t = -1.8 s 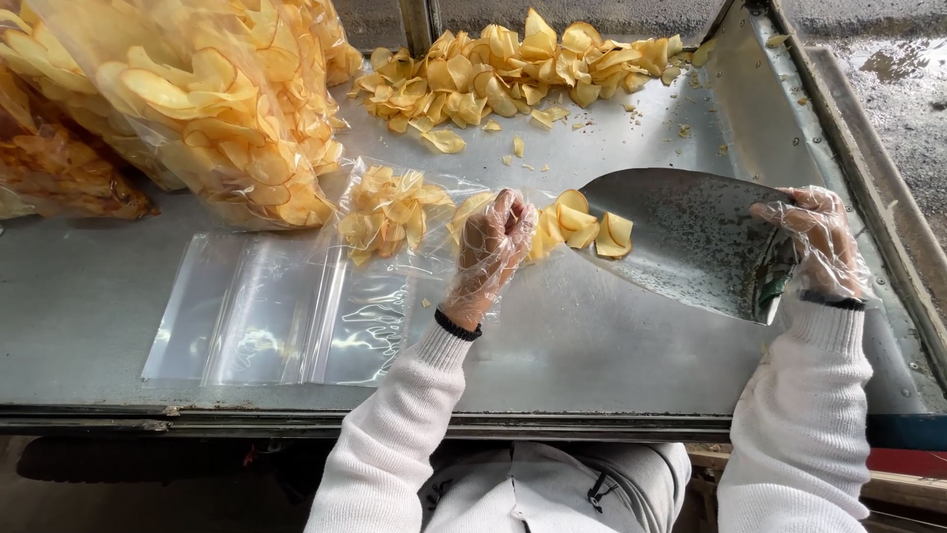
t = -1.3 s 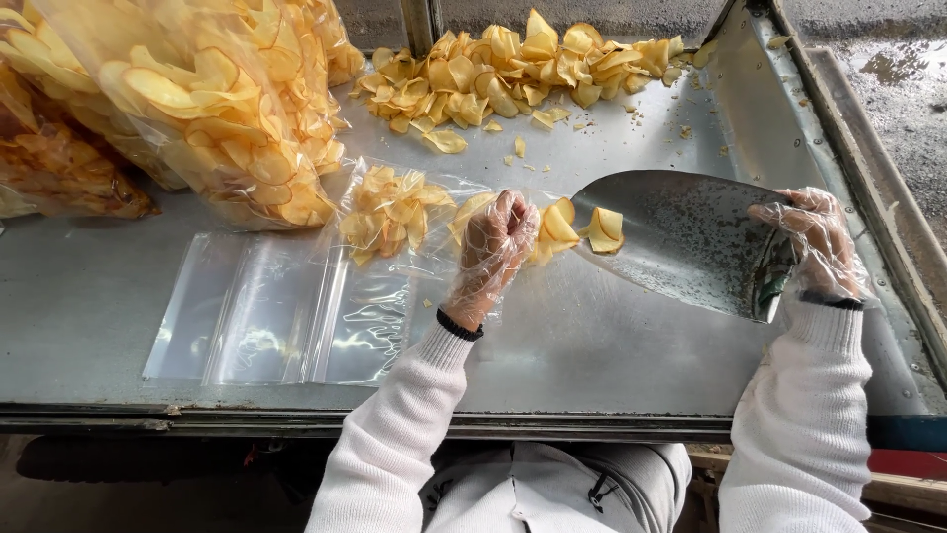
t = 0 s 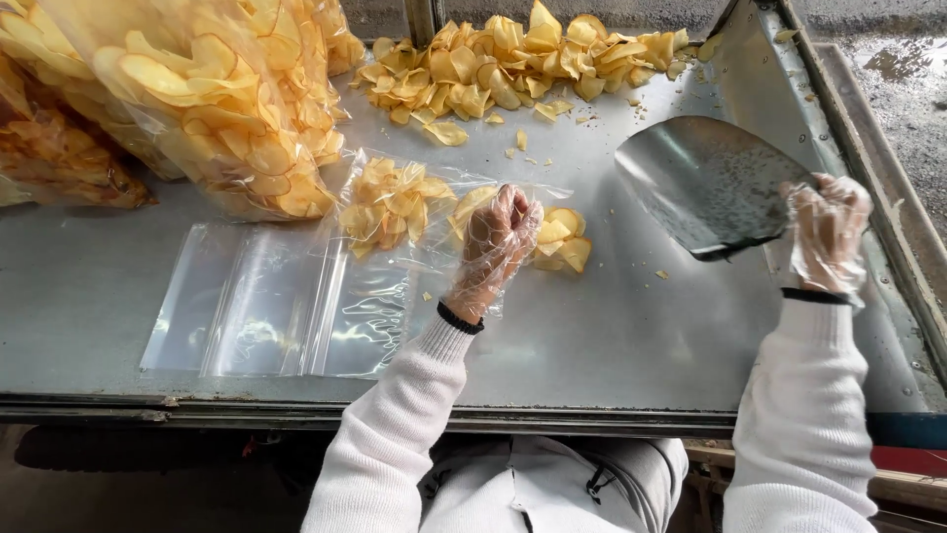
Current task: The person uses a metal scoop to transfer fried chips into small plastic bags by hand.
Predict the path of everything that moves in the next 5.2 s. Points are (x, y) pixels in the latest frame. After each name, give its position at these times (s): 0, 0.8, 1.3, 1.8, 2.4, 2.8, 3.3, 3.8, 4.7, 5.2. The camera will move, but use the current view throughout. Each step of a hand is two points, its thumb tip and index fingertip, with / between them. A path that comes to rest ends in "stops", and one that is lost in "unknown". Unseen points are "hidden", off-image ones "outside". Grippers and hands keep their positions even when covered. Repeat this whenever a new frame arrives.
metal scoop: (710, 185) (664, 176) (664, 176) (664, 176) (664, 176) (664, 176) (658, 182) (643, 153) (558, 114) (555, 105)
small clear plastic bag of chips: (441, 213) (443, 211) (435, 214) (430, 210) (428, 211) (428, 209) (427, 210) (426, 207) (424, 206) (423, 198)
left hand: (537, 207)/(523, 218) (554, 238)/(532, 227) (548, 236)/(530, 231) (523, 221)/(513, 228) (527, 225)/(516, 233) (517, 219)/(512, 229) (519, 222)/(515, 235) (530, 223)/(520, 232) (527, 217)/(518, 227) (525, 212)/(517, 222)
right hand: (799, 196)/(815, 192) (608, 249)/(626, 207) (548, 250)/(559, 207) (573, 241)/(575, 232) (583, 245)/(580, 239) (722, 205)/(749, 182) (736, 176)/(730, 188) (688, 174)/(687, 177) (583, 144)/(586, 154) (593, 120)/(583, 145)

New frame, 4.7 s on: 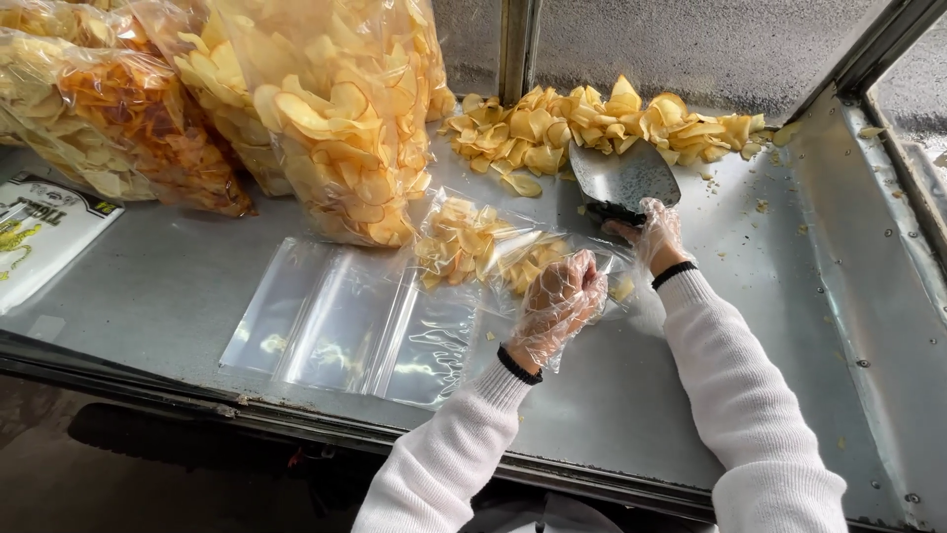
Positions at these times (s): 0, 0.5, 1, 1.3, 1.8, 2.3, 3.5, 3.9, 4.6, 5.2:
metal scoop: (623, 178) (626, 170) (680, 195) (752, 242) (738, 293) (734, 306) (791, 252) (732, 278) (650, 267) (675, 272)
small clear plastic bag of chips: (500, 252) (500, 244) (501, 249) (503, 253) (506, 257) (502, 259) (534, 238) (533, 209) (508, 243) (489, 221)
left hand: (599, 275)/(589, 284) (598, 271)/(588, 278) (597, 268)/(587, 279) (596, 264)/(585, 279) (601, 275)/(590, 282) (592, 278)/(588, 285) (591, 181)/(584, 191) (444, 96)/(442, 120) (400, 123)/(409, 135) (470, 245)/(484, 211)
right hand: (645, 209)/(646, 218) (663, 189)/(647, 210) (685, 254)/(716, 224) (813, 302)/(820, 262) (834, 301)/(817, 296) (833, 317)/(825, 295) (935, 294)/(940, 286) (837, 296)/(831, 290) (687, 246)/(749, 211) (512, 233)/(530, 199)

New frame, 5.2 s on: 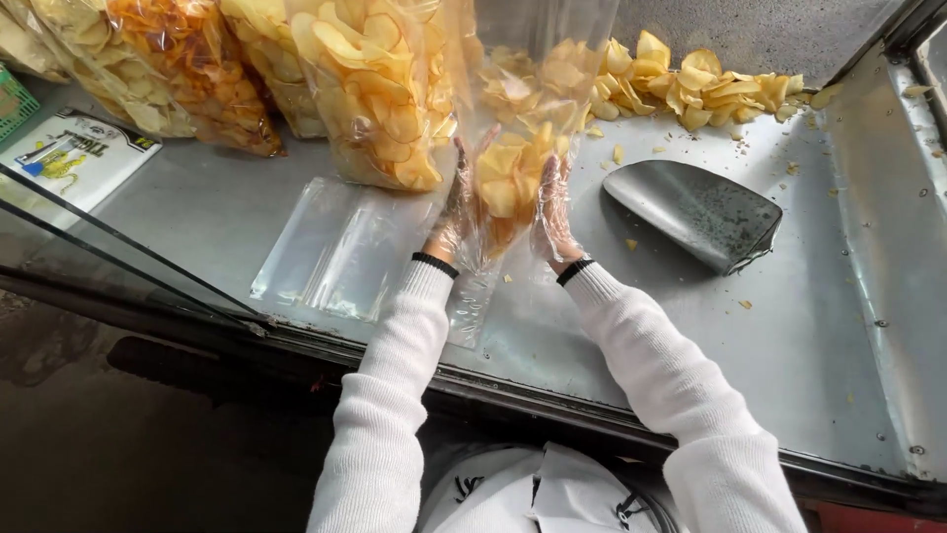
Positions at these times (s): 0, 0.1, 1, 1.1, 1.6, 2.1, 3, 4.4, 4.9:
metal scoop: (692, 213) (692, 213) (692, 213) (692, 213) (692, 213) (692, 213) (692, 213) (752, 153) (744, 141)
small clear plastic bag of chips: (515, 160) (521, 167) (508, 231) (509, 232) (529, 252) (516, 249) (506, 263) (529, 242) (541, 237)
left hand: (495, 180)/(511, 150) (485, 144)/(507, 122) (484, 153)/(530, 143) (509, 143)/(560, 137) (576, 225)/(555, 193) (625, 230)/(617, 196) (627, 215)/(628, 211) (608, 182)/(607, 176) (608, 176)/(607, 182)
right hand: (537, 173)/(556, 142) (527, 161)/(556, 120) (555, 198)/(499, 188) (563, 201)/(511, 200) (702, 233)/(649, 253) (665, 266)/(676, 252) (618, 291)/(653, 254) (766, 182)/(786, 191) (734, 200)/(777, 170)

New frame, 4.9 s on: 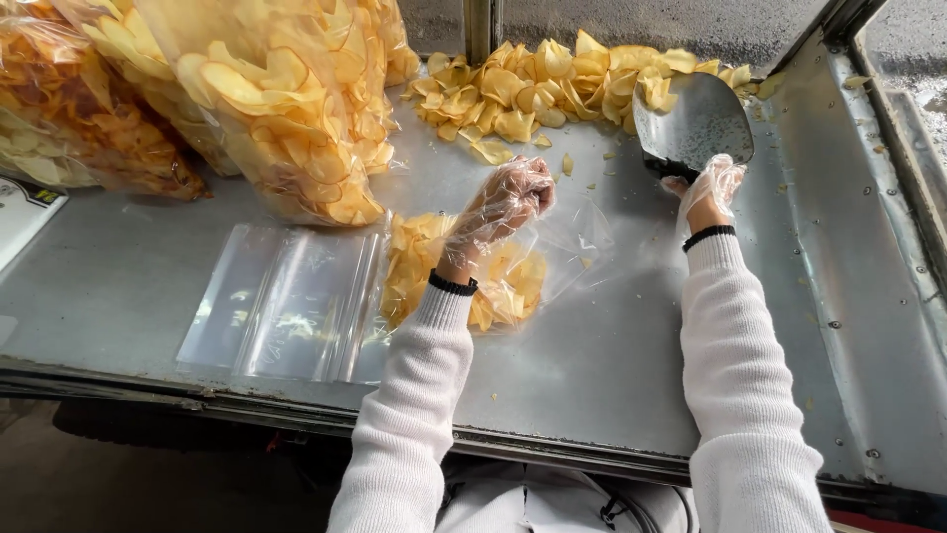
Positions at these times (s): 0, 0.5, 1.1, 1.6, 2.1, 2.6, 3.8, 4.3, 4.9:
metal scoop: (692, 124) (694, 132) (705, 216) (690, 224) (779, 153) (760, 185) (715, 124) (740, 114) (667, 123)
left hand: (545, 199)/(544, 206) (544, 194)/(542, 203) (550, 203)/(562, 200) (565, 196)/(572, 204) (555, 187)/(555, 194) (536, 208)/(544, 189) (548, 187)/(548, 201) (547, 184)/(546, 198) (550, 189)/(553, 193)
right hand: (687, 185)/(726, 153) (715, 202)/(753, 158) (847, 243)/(799, 189) (815, 186)/(800, 185) (874, 177)/(871, 195) (819, 219)/(818, 217) (772, 155)/(796, 141) (811, 119)/(805, 121) (711, 162)/(720, 156)

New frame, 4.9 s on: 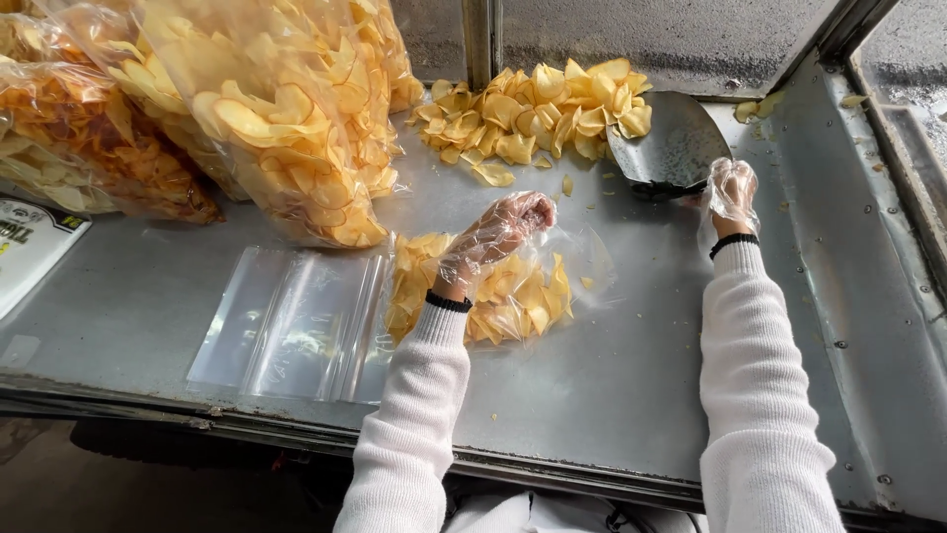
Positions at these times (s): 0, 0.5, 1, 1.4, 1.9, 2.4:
metal scoop: (669, 142) (699, 157) (742, 227) (734, 257) (717, 269) (714, 284)
left hand: (548, 217)/(552, 220) (527, 223)/(541, 218) (543, 217)/(557, 221) (579, 247)/(581, 246) (554, 260)/(575, 223) (569, 276)/(596, 246)
right hand: (714, 181)/(723, 174) (757, 186)/(753, 180) (842, 302)/(826, 235) (860, 280)/(818, 244) (821, 260)/(801, 245) (817, 267)/(796, 253)

